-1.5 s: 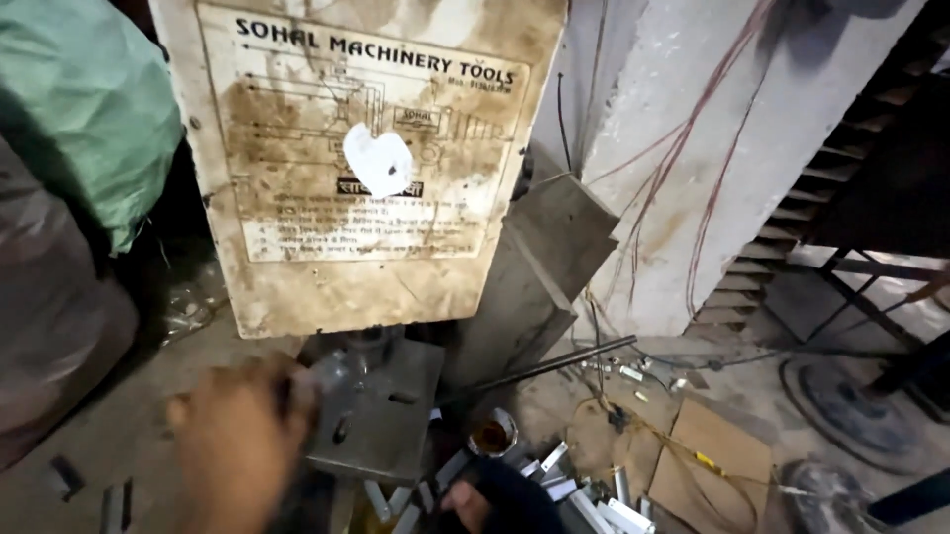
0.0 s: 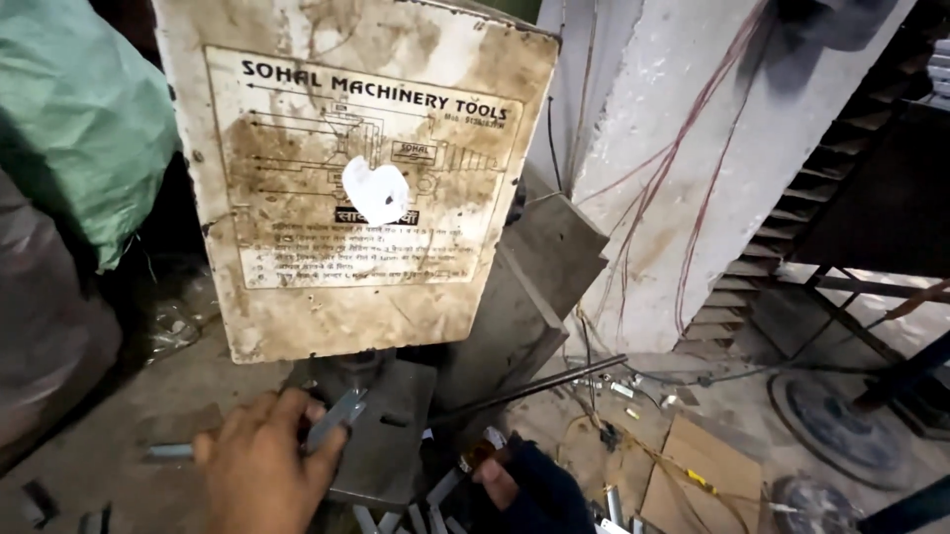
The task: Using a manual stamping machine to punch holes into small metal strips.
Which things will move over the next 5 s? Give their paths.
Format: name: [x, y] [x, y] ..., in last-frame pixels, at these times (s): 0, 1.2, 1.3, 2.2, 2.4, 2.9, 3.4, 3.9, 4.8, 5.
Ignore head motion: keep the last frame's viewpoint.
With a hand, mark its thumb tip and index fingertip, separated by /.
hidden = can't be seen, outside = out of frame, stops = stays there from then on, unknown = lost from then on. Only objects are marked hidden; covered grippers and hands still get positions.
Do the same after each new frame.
small silver metal strip: [335, 418] [345, 412] [332, 406] [315, 420] [302, 403] [326, 419] [328, 437] outside [284, 430] [303, 412]
left hand: [337, 438]/[308, 418] [340, 435]/[316, 411] [329, 428]/[303, 406] [317, 441]/[293, 402] [304, 410]/[281, 399] [315, 450]/[292, 418] [322, 452]/[305, 425] outside [284, 452]/[284, 409] [297, 423]/[281, 399]
right hand: [485, 481]/[492, 473] [509, 430]/[517, 433] [511, 426]/[531, 411] [523, 450]/[532, 384] [521, 447]/[529, 388] [516, 449]/[521, 394] [497, 451]/[507, 403] [488, 465]/[497, 413] [482, 462]/[494, 428] [493, 452]/[500, 422]

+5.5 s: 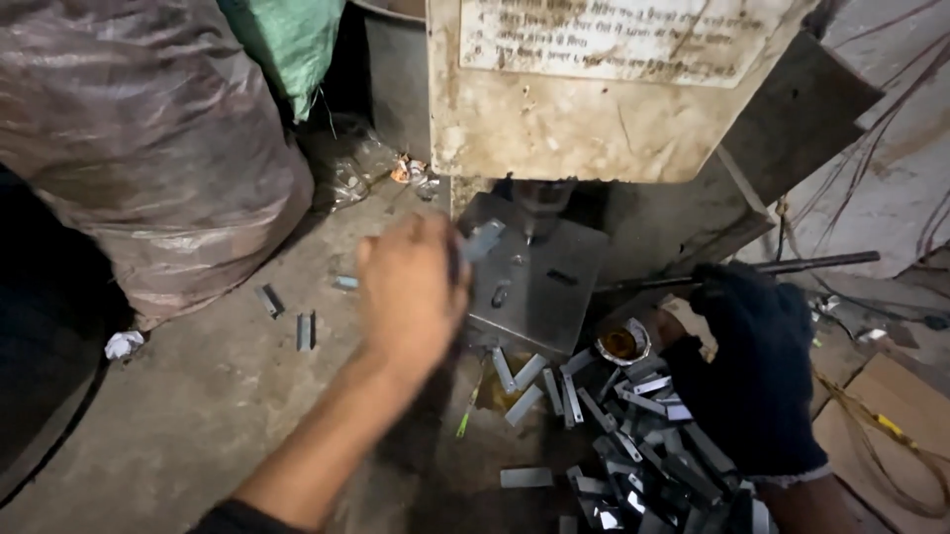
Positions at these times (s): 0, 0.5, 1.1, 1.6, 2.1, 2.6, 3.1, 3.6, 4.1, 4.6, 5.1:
small silver metal strip: [479, 243] [566, 381] [448, 486] stops
left hand: [462, 264]/[451, 241] [531, 403]/[540, 360] [438, 291]/[444, 252] [443, 279]/[467, 254] [453, 278]/[465, 259] [447, 280]/[461, 260] [414, 284]/[429, 265] [418, 290]/[427, 266] [435, 275]/[455, 250] [443, 272]/[459, 257] [413, 286]/[448, 281]
right hand: [679, 346]/[695, 292] [649, 325]/[672, 300] [577, 367]/[584, 364] [412, 347]/[412, 296] [407, 341]/[427, 284] [413, 340]/[430, 279] [422, 333]/[433, 282] [430, 331]/[438, 288] [432, 337]/[440, 286] [428, 347]/[444, 284] [403, 344]/[424, 265]

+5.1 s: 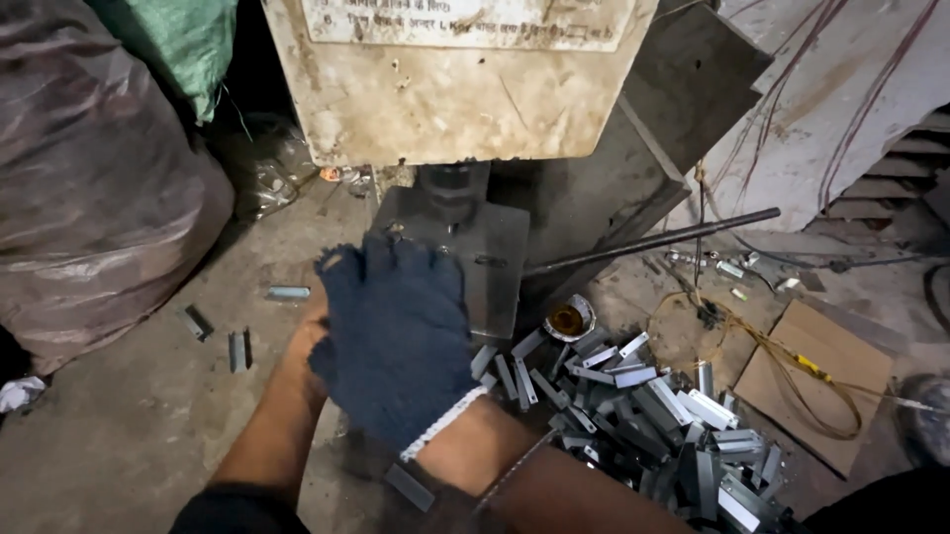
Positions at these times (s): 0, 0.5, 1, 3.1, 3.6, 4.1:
left hand: [345, 287]/[384, 278] [359, 279]/[369, 253] [360, 299]/[387, 284] unknown
right hand: [316, 352]/[330, 265] [326, 340]/[338, 262] [318, 331]/[327, 253] [318, 348]/[322, 284] [323, 351]/[334, 295] [456, 529]/[453, 511]

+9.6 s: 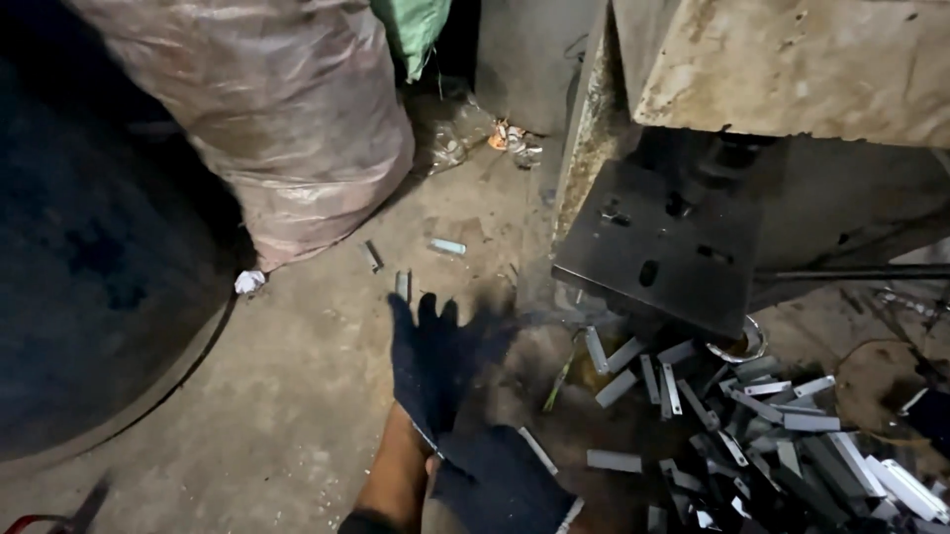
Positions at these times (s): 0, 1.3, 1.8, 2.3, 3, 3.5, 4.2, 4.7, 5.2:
small silver metal strip: [537, 451] [537, 451] [537, 451] [537, 451] [537, 451] [535, 469] [596, 229] [655, 250] [654, 235]
wide grey metal bracket: hidden hidden hidden [697, 420] [686, 374] outside hidden hidden hidden
dark machine lever rod: [858, 273] [858, 273] [858, 273] [858, 273] [858, 273] [858, 273] [904, 285] [899, 290] [842, 330]
left hand: [389, 296]/[434, 288] [549, 437]/[598, 436] [551, 475]/[560, 461] [673, 426]/[687, 376] [657, 413]/[665, 339] [516, 477]/[518, 462] [569, 252]/[569, 214] [637, 267]/[640, 246] [630, 238]/[631, 211]

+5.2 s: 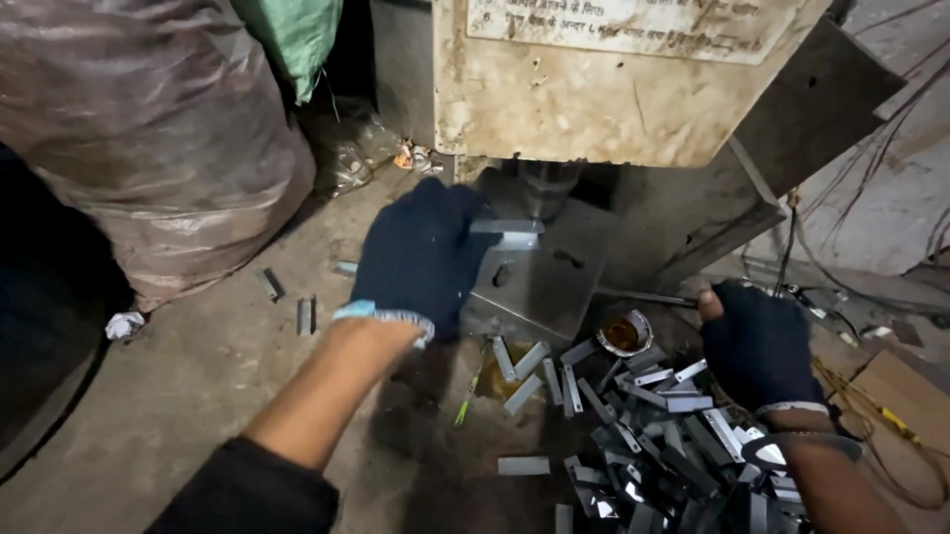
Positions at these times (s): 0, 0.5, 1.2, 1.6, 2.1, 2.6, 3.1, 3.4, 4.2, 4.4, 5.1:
dark machine lever rod: [695, 304] [663, 314] [652, 319] [733, 266] [736, 259] [735, 257] [684, 292] [678, 291] [641, 314] [683, 296] [737, 260]
left hand: [482, 237]/[481, 212] [488, 224]/[494, 180] [491, 222]/[491, 195] [491, 228]/[507, 200] [489, 265]/[501, 239] [489, 255]/[483, 222] [489, 251]/[492, 221] [493, 244]/[486, 221] [495, 242]/[493, 208] [492, 238]/[483, 200] [480, 256]/[459, 195]
right hand: [700, 296]/[711, 312] [678, 312]/[674, 325] [668, 318]/[664, 321] [738, 257]/[774, 280] [663, 283]/[696, 263] [668, 284]/[696, 268] [656, 329]/[683, 289] [648, 330]/[678, 290] [625, 344]/[643, 312] [669, 318]/[680, 305] [671, 294]/[705, 272]

